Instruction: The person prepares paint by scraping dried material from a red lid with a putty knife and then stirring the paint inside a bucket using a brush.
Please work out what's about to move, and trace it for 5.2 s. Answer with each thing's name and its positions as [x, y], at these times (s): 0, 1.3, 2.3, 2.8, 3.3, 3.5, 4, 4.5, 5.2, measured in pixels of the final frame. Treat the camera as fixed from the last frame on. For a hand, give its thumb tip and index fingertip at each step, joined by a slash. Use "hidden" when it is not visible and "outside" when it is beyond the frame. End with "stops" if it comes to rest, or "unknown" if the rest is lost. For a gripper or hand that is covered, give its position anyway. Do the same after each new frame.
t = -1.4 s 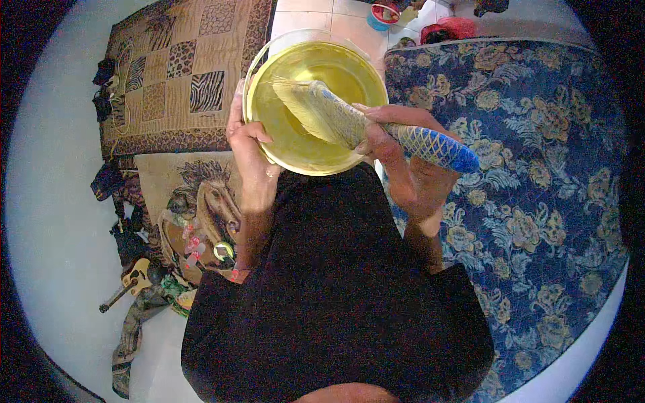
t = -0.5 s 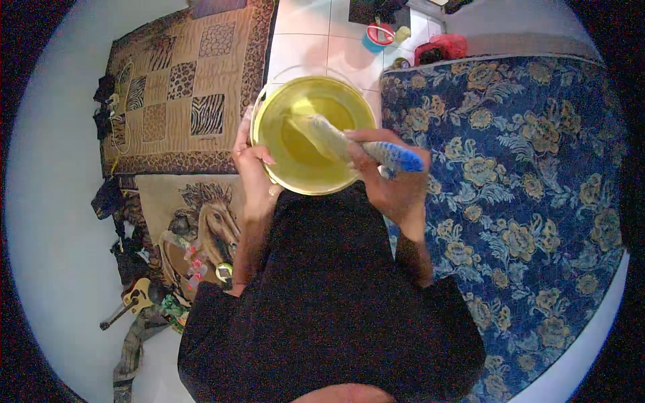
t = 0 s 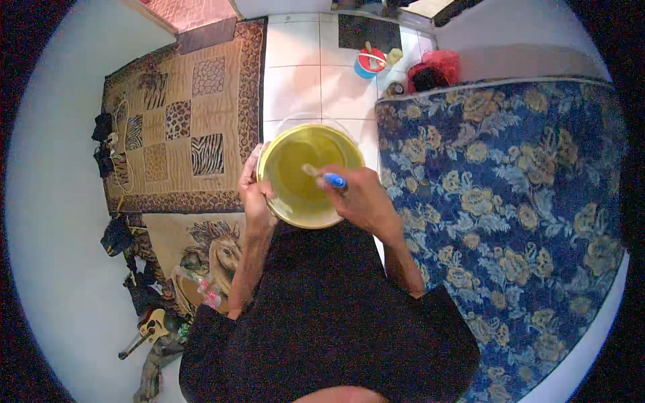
open blue bucket with yellow interior: [310, 175] [310, 31] [310, 38] [299, 38] [296, 43] [295, 40] [311, 36] stops
blue-handled paintbrush: [326, 178] [320, 25] [315, 34] [301, 31] [296, 35] [293, 31] [316, 23] stops
putty knife: [371, 54] [371, 54] [371, 54] [371, 57] [384, 57] [390, 63] [396, 64] [396, 60] [393, 55]
left hand: [270, 187]/[263, 146] [287, 22]/[288, 12] [296, 33]/[298, 30] [284, 37]/[284, 34] [280, 42]/[281, 41] [278, 40]/[280, 39] [355, 42]/[347, 32] [361, 72]/[370, 68] [348, 81]/[359, 80]
right hand: [325, 184]/[322, 174] [385, 45]/[386, 44] [380, 55]/[380, 56] [368, 54]/[373, 54] [390, 54]/[394, 55] [401, 60]/[403, 64] [409, 63]/[410, 65] [411, 60]/[412, 60] [411, 57]/[410, 58]

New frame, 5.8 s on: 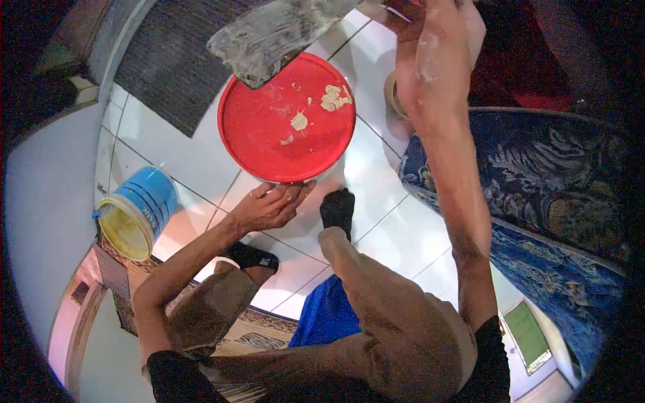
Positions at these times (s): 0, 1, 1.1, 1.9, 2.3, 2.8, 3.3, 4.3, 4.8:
putty knife: [302, 25] [401, 36] [401, 32] [400, 65] [369, 125] [291, 125] [268, 134] [267, 122] [251, 124]
left hand: [292, 207]/[309, 186] [293, 206]/[316, 194] [296, 208]/[320, 197] [277, 159]/[310, 149] [181, 168]/[203, 144] [153, 174]/[155, 146] [225, 336]/[214, 328] [267, 352]/[242, 346] [252, 313]/[239, 314]
right hand: outside [463, 30]/[454, 24] [462, 38]/[453, 35] [439, 100]/[423, 86] [387, 138]/[366, 110] [302, 133]/[298, 132] [274, 142]/[274, 147] [273, 133]/[275, 135] [252, 111]/[236, 89]

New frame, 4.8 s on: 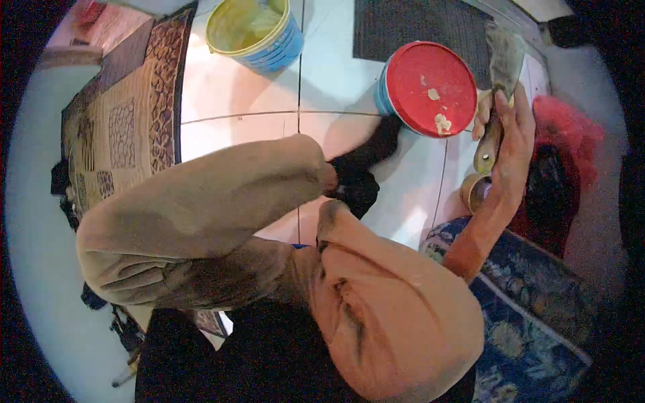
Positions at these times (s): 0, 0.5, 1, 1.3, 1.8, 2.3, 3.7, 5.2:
putty knife: [499, 93] [453, 119] [439, 126] [469, 170] [456, 144] [451, 153] [410, 142] [401, 178]
blue paint tub with red lid: [426, 90] [426, 90] [426, 90] [426, 90] [416, 85] [374, 78] [369, 76] [381, 78]
left hand: [184, 218]/[171, 206] [213, 193]/[194, 191] [231, 121]/[224, 109] [428, 34]/[426, 20] [412, 44]/[413, 46] [331, 50]/[325, 40] [367, 25]/[367, 21] [352, 123]/[372, 112]
right hand: [500, 91]/[490, 78] [448, 112]/[445, 93] [448, 123]/[449, 116] [475, 150]/[472, 154] [449, 123]/[448, 121] [445, 134]/[436, 130] [393, 126]/[387, 132] [416, 162]/[407, 154]

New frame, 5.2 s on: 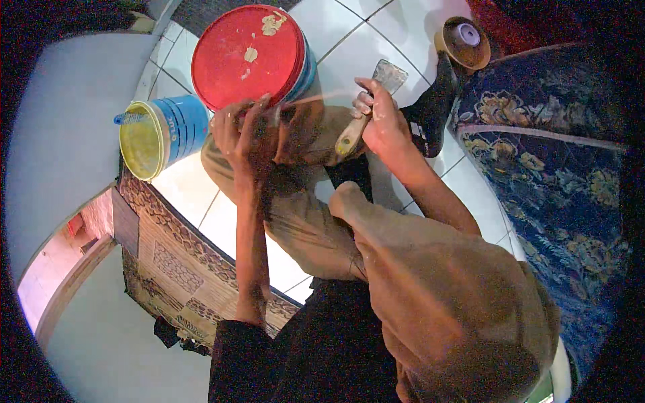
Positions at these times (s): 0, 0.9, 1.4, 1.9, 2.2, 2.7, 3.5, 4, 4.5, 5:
putty knife: [371, 106] [365, 109] [332, 110] [330, 108] [334, 103] [334, 93] [328, 71] [324, 60] [324, 42] [347, 28]
blue paint tub with red lid: [252, 62] [252, 62] [252, 62] [252, 62] [253, 61] [255, 61] [253, 63] [249, 64] [252, 73] [285, 76]
left hand: [269, 118]/[266, 96] [263, 106]/[260, 95] [241, 74]/[233, 69] [225, 15]/[212, 11] [221, 18]/[219, 23] [222, 20]/[222, 23] [223, 25]/[218, 34] [184, 21]/[222, 25] [196, 59]/[229, 49] [214, 83]/[242, 64]
right hand: [367, 80]/[354, 81] [357, 86]/[345, 87] [332, 88]/[319, 97] [327, 83]/[319, 93] [328, 76]/[322, 88] [322, 76]/[319, 93] [320, 60]/[321, 81] [309, 57]/[314, 72] [305, 52]/[334, 64] [330, 50]/[354, 50]

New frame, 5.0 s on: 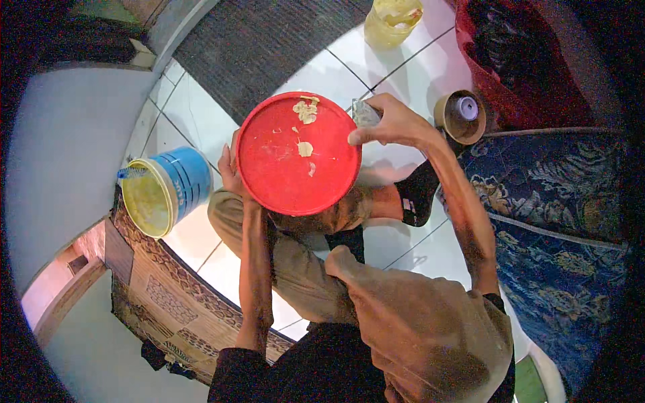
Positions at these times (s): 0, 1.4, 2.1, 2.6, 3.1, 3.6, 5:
putty knife: [365, 115] [366, 135] [359, 127] [355, 122] [362, 126] [349, 120] [350, 141]
blue paint tub with red lid: [299, 153] [301, 152] [302, 151] [297, 151] [298, 151] [293, 154] [282, 168]
left hand: [227, 145]/[255, 127] [356, 108]/[347, 115] [347, 108]/[335, 107] [317, 98]/[317, 106] [309, 91]/[312, 104] [311, 93]/[311, 104] [295, 103]/[283, 107]
right hand: [348, 143]/[367, 135] [361, 117]/[359, 137] [349, 108]/[348, 134] [343, 111]/[344, 128] [343, 111]/[354, 121] [332, 112]/[338, 127] [336, 133]/[340, 148]

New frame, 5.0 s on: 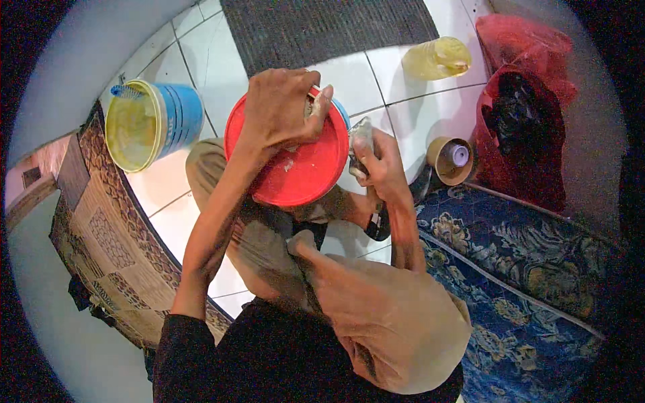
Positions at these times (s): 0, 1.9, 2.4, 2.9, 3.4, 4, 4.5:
putty knife: [361, 146] [376, 171] [381, 164] [387, 190] [394, 189] [360, 183] [378, 178]
blue paint tub with red lid: [288, 146] [322, 148] [324, 147] [331, 167] [336, 151] [320, 113] [321, 137]
left hand: [328, 91]/[311, 89] [304, 122]/[274, 91] [336, 107]/[305, 88] [358, 136]/[347, 106] [283, 130]/[291, 109] [313, 17]/[341, 45] [381, 100]/[365, 118]
right hand: [355, 135]/[348, 148] [377, 167]/[375, 159] [378, 156]/[370, 153] [390, 175]/[381, 172] [396, 175]/[389, 178] [360, 177]/[357, 165] [374, 170]/[369, 163]

